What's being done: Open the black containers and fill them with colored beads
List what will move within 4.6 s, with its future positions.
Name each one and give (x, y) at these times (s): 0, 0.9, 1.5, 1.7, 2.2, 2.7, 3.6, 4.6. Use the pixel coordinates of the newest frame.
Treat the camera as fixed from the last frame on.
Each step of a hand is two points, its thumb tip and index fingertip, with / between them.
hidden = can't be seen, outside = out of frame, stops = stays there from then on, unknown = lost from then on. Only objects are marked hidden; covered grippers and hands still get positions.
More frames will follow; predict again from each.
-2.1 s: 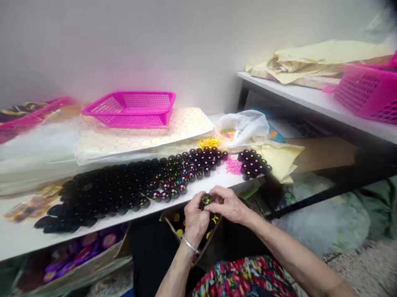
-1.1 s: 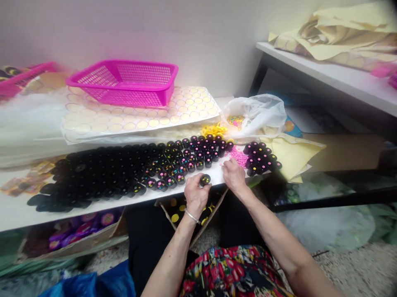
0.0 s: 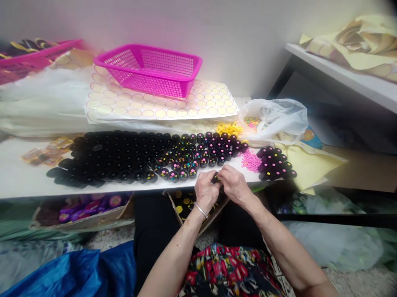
right hand: (221, 176)/(218, 183) (232, 171)/(231, 175) (229, 176)/(227, 177) (228, 175)/(225, 179) (234, 172)/(230, 172) (232, 175)/(230, 178) (233, 169)/(230, 172) (220, 175)/(218, 181)

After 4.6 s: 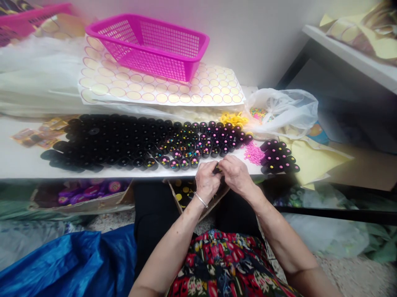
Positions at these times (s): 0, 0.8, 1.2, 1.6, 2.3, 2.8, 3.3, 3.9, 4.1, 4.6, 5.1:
small round black container: (217, 168) (217, 168) (217, 166) (219, 169) (225, 166) (222, 166) (221, 167) stops
left hand: (219, 172)/(221, 165) (219, 171)/(219, 163) (220, 171)/(219, 163) (220, 173)/(220, 164) (231, 171)/(226, 161) (227, 171)/(222, 161) (224, 173)/(222, 164) (225, 173)/(225, 166) (225, 172)/(225, 167) (224, 172)/(225, 169) (222, 172)/(224, 166)
right hand: (222, 166)/(219, 171) (232, 153)/(229, 155) (231, 158)/(230, 159) (239, 159)/(238, 160) (250, 155)/(246, 156) (240, 152)/(237, 154) (234, 167)/(230, 169) (231, 163)/(229, 165) (226, 166)/(223, 169) (226, 166)/(222, 174) (227, 159)/(224, 159)

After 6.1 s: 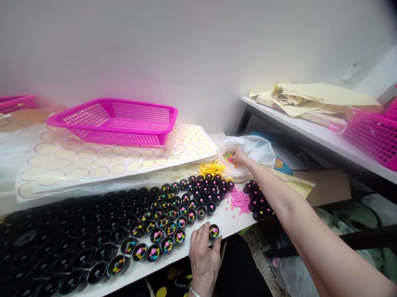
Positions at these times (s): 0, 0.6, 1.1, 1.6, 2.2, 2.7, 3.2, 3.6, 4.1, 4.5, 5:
small round black container: (213, 232) (214, 232) (215, 231) (218, 232) (221, 235) (219, 235) (220, 239) (219, 237) (213, 234) (208, 233) (208, 233)
round yellow lid: hidden hidden (226, 160) (227, 249) (221, 231) (219, 230) (220, 234) (219, 232) (214, 229) (208, 229) (208, 227)
left hand: (215, 235)/(210, 223) (216, 235)/(211, 223) (221, 239)/(211, 221) (224, 246)/(220, 243) (219, 227)/(215, 229) (217, 225)/(216, 229) (218, 225)/(218, 230) (217, 224)/(218, 230) (210, 221)/(210, 226) (203, 223)/(205, 225) (201, 222)/(205, 229)
right hand: (228, 156)/(229, 155) (222, 155)/(222, 156) (228, 165)/(225, 165) (230, 255)/(223, 248) (223, 237)/(218, 235) (219, 237)/(214, 233) (219, 222)/(217, 228) (220, 222)/(217, 228) (213, 217)/(208, 222) (207, 218)/(203, 224) (208, 216)/(206, 225)

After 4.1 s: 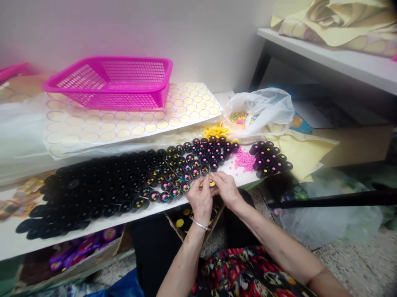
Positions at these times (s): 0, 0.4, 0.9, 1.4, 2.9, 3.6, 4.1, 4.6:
small round black container: (212, 186) (207, 186) (207, 186) (207, 185) (232, 217) (226, 224) (231, 237) hidden
round yellow lid: (212, 183) (207, 183) (207, 181) (207, 182) (236, 211) (232, 220) (235, 232) (239, 232)
left hand: (208, 177)/(209, 180) (202, 178)/(205, 180) (201, 177)/(205, 183) (203, 176)/(206, 185) (243, 220)/(237, 216) (244, 235)/(235, 222) (243, 238)/(243, 228) (244, 241)/(249, 238)
right hand: (211, 173)/(208, 177) (206, 174)/(203, 179) (206, 173)/(206, 180) (206, 172)/(208, 182) (237, 222)/(232, 207) (233, 229)/(230, 215) (232, 250)/(227, 231) (232, 250)/(232, 236)

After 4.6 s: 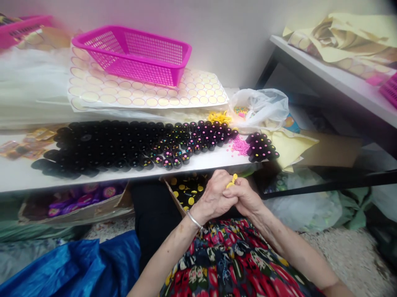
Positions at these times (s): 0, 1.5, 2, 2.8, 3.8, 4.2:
round yellow lid: (230, 185) (230, 189) (237, 192) (237, 190) (236, 193) (229, 189)
left hand: (233, 194)/(237, 190) (236, 201)/(237, 182) (243, 204)/(247, 188) (239, 199)/(239, 186) (230, 200)/(235, 191) (224, 179)/(227, 188)
right hand: (224, 194)/(225, 187) (245, 176)/(226, 180) (241, 197)/(224, 183) (241, 191)/(229, 178) (234, 200)/(230, 190) (229, 198)/(224, 184)

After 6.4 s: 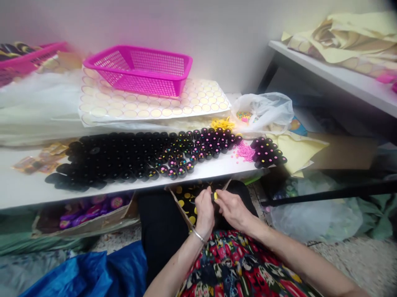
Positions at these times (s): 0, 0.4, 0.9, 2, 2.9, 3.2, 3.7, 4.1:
small round black container: (213, 197) (211, 197) (206, 193) (210, 195) (227, 176) (225, 171) (227, 168) (225, 166)
round yellow lid: (216, 196) (213, 195) (210, 190) (218, 198) (239, 172) (244, 170) (241, 162) hidden
left hand: (211, 188)/(210, 198) (208, 188)/(209, 198) (207, 187)/(207, 192) (214, 201)/(213, 188) (232, 182)/(227, 171) (230, 175)/(226, 167) (230, 173)/(230, 166) (229, 165)/(229, 164)
right hand: (217, 199)/(212, 198) (214, 197)/(215, 204) (210, 193)/(209, 194) (217, 184)/(213, 189) (244, 161)/(241, 164) (256, 160)/(244, 161) (245, 154)/(241, 155) (230, 157)/(226, 156)

